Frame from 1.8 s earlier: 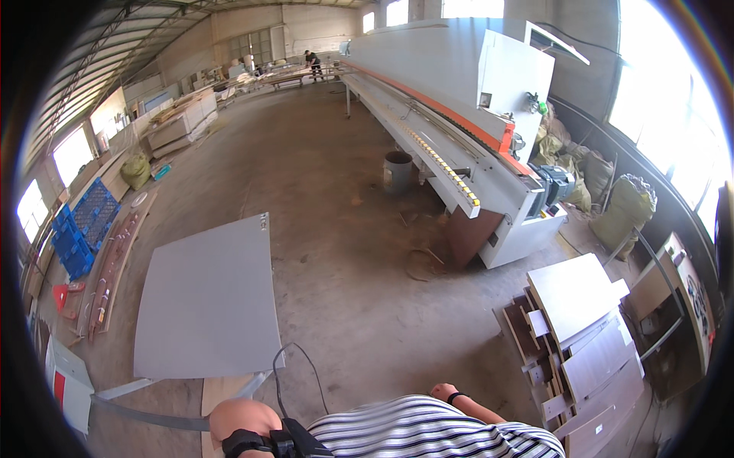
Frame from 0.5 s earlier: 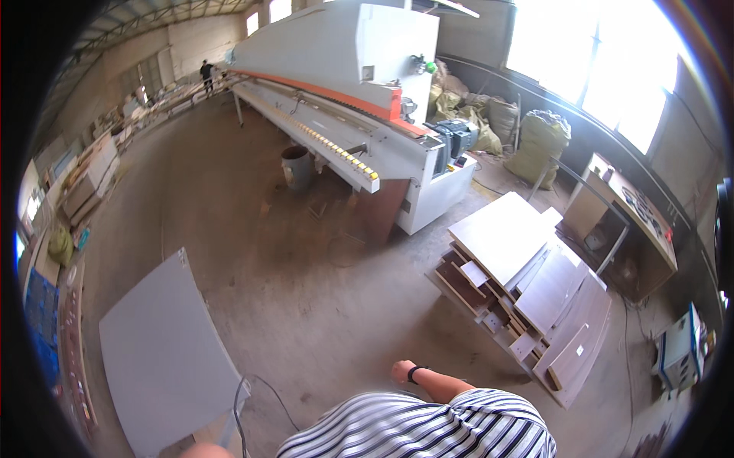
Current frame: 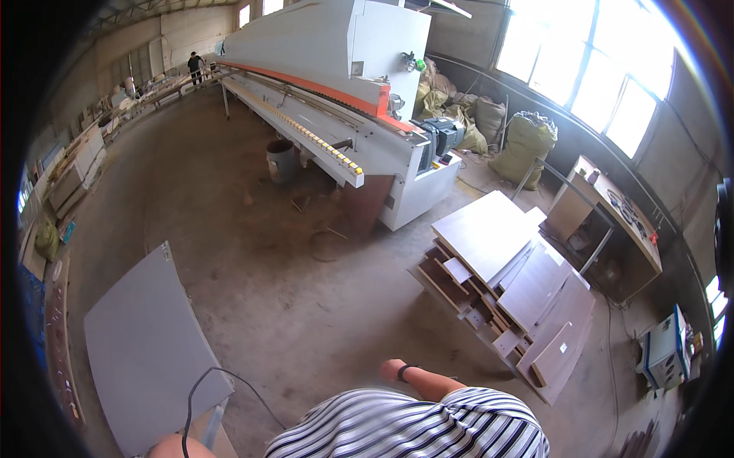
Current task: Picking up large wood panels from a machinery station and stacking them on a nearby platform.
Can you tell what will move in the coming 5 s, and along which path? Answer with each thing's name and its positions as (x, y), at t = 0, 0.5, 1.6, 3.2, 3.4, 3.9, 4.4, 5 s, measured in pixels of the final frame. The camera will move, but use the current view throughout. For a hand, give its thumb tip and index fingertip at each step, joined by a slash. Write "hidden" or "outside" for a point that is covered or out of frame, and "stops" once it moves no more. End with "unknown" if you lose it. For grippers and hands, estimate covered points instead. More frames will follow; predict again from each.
right hand: (385, 378)/(389, 378) (384, 372)/(388, 375) (322, 345)/(324, 350) (284, 319)/(284, 317) (301, 297)/(299, 307) (401, 358)/(404, 358) (391, 340)/(393, 342) (368, 322)/(369, 323)

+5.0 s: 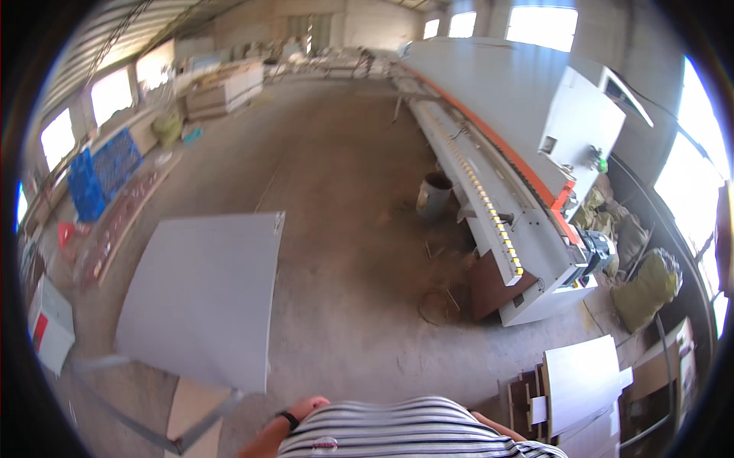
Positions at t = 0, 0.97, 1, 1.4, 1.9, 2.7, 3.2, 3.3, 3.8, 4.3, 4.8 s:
left hand: (327, 406)/(329, 404) (304, 383)/(308, 383) (323, 392)/(327, 394) (362, 393)/(360, 390) (383, 382)/(389, 378) (418, 377)/(413, 375) (415, 381)/(413, 378) (413, 382)/(412, 379) (417, 379)/(412, 378) (414, 377)/(409, 378) (444, 366)/(443, 366)
right hand: (432, 409)/(431, 408) (490, 320)/(481, 319) (496, 314)/(485, 312) (528, 288)/(523, 292) (516, 346)/(513, 346) (507, 388)/(505, 385) (506, 362)/(501, 371) (524, 352)/(522, 357) (523, 353)/(520, 369) (509, 339)/(502, 343) (541, 342)/(535, 354)

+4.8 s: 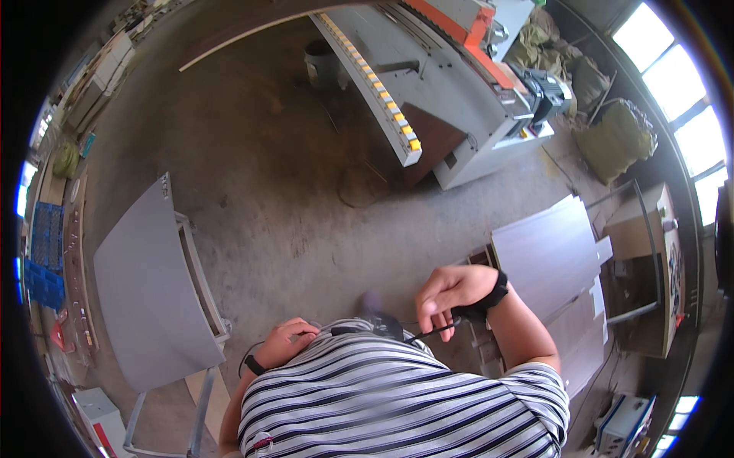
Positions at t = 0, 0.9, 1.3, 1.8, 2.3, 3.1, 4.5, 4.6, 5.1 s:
long brown wood panel: (264, 14) (264, 14) (264, 14) (264, 14) (264, 14) (389, 69) (213, 254) (206, 262) (162, 288)
left hand: (315, 336)/(318, 332) (379, 328)/(393, 321) (383, 329)/(399, 322) (243, 286)/(248, 281) (219, 266)/(225, 266) (267, 181)/(277, 177) (220, 314)/(228, 309) (216, 317)/(223, 312) (240, 290)/(248, 282)
right hand: (427, 312)/(423, 326) (371, 313)/(355, 302) (368, 308)/(361, 305) (407, 205)/(409, 210) (381, 249)/(381, 254) (481, 123)/(489, 113) (425, 142)/(436, 147) (396, 145)/(407, 150) (253, 225)/(257, 226)

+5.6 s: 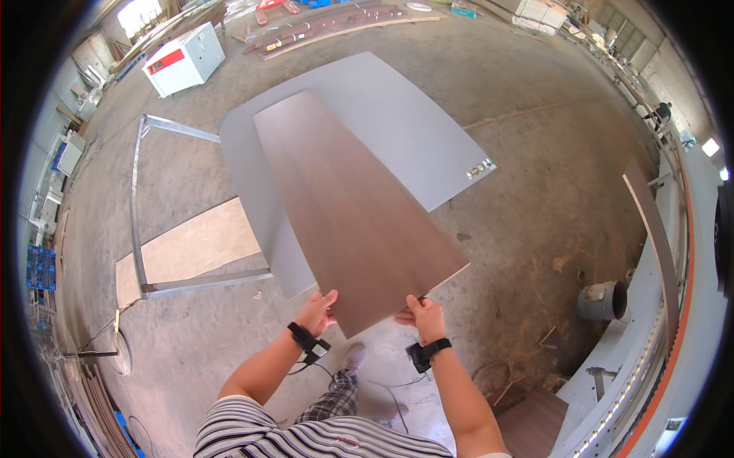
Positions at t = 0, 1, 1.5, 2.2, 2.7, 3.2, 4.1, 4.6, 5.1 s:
long brown wood panel: (350, 206) (304, 192) stops
long brown wood panel: (657, 243) (657, 243) (657, 243) (657, 243) (657, 243) (578, 371) (496, 413) (477, 388) (461, 284)
left hand: (334, 292)/(339, 287) (322, 332)/(321, 319) (393, 393)/(395, 378) (479, 391)/(475, 390) (547, 378)/(541, 379) (562, 391)/(560, 387) (448, 393)/(458, 387) (410, 328)/(414, 336) (388, 239)/(387, 247)
right hand: (411, 299)/(407, 304) (419, 398)/(418, 401) outside outside outside outside outside outside (564, 445)/(553, 449)

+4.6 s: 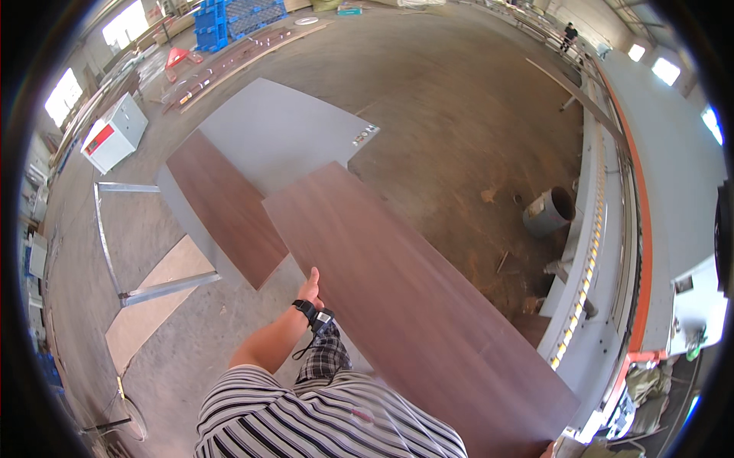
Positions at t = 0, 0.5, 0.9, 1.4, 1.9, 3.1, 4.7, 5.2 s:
long brown wood panel: (407, 309) (358, 223) (311, 166) (276, 149) stops
left hand: (315, 267)/(328, 278) (293, 214)/(297, 222) (295, 214)/(298, 221) (285, 264)/(286, 262) (390, 251)/(396, 241) (270, 329)/(267, 329) (328, 312)/(329, 312) (368, 288)/(369, 292)
right hand: (559, 441)/(548, 440) (525, 334)/(519, 344) (404, 220)/(404, 225) (353, 174)/(353, 175) (392, 189)/(387, 189) (382, 403)/(380, 402) (397, 408)/(397, 412) (397, 421)/(396, 422)

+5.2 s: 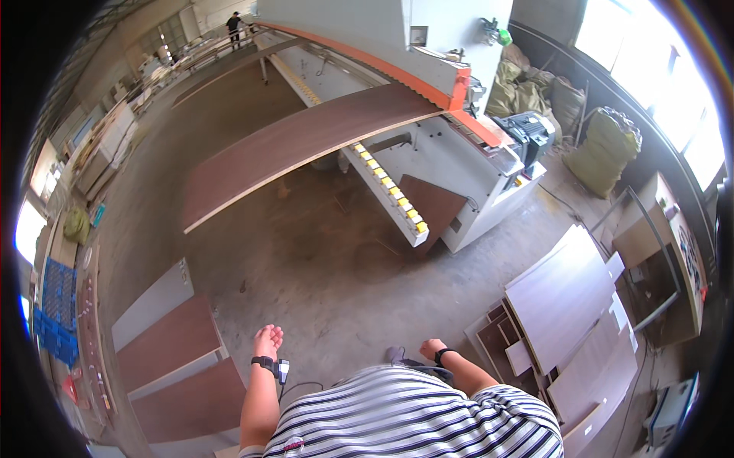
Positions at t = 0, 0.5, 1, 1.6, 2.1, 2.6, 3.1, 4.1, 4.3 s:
long brown wood panel: (313, 133) (313, 133) (358, 169) (393, 210) (314, 303) (276, 352) (209, 386) (179, 409) (179, 409)
left hand: (268, 327)/(272, 327) (263, 273)/(266, 273) (267, 242)/(276, 243) (260, 323)/(270, 317) (256, 377)/(269, 368) (266, 415)/(275, 408) (261, 409)/(264, 401) (292, 408)/(291, 407) (296, 405)/(298, 404)
right hand: (420, 350)/(424, 351) (440, 347)/(441, 348) (459, 308)/(460, 313) (516, 197)/(526, 188) (530, 211)/(531, 210) (453, 219)/(459, 228) (289, 320)/(294, 326) (346, 337)/(350, 337) (398, 333)/(400, 333)

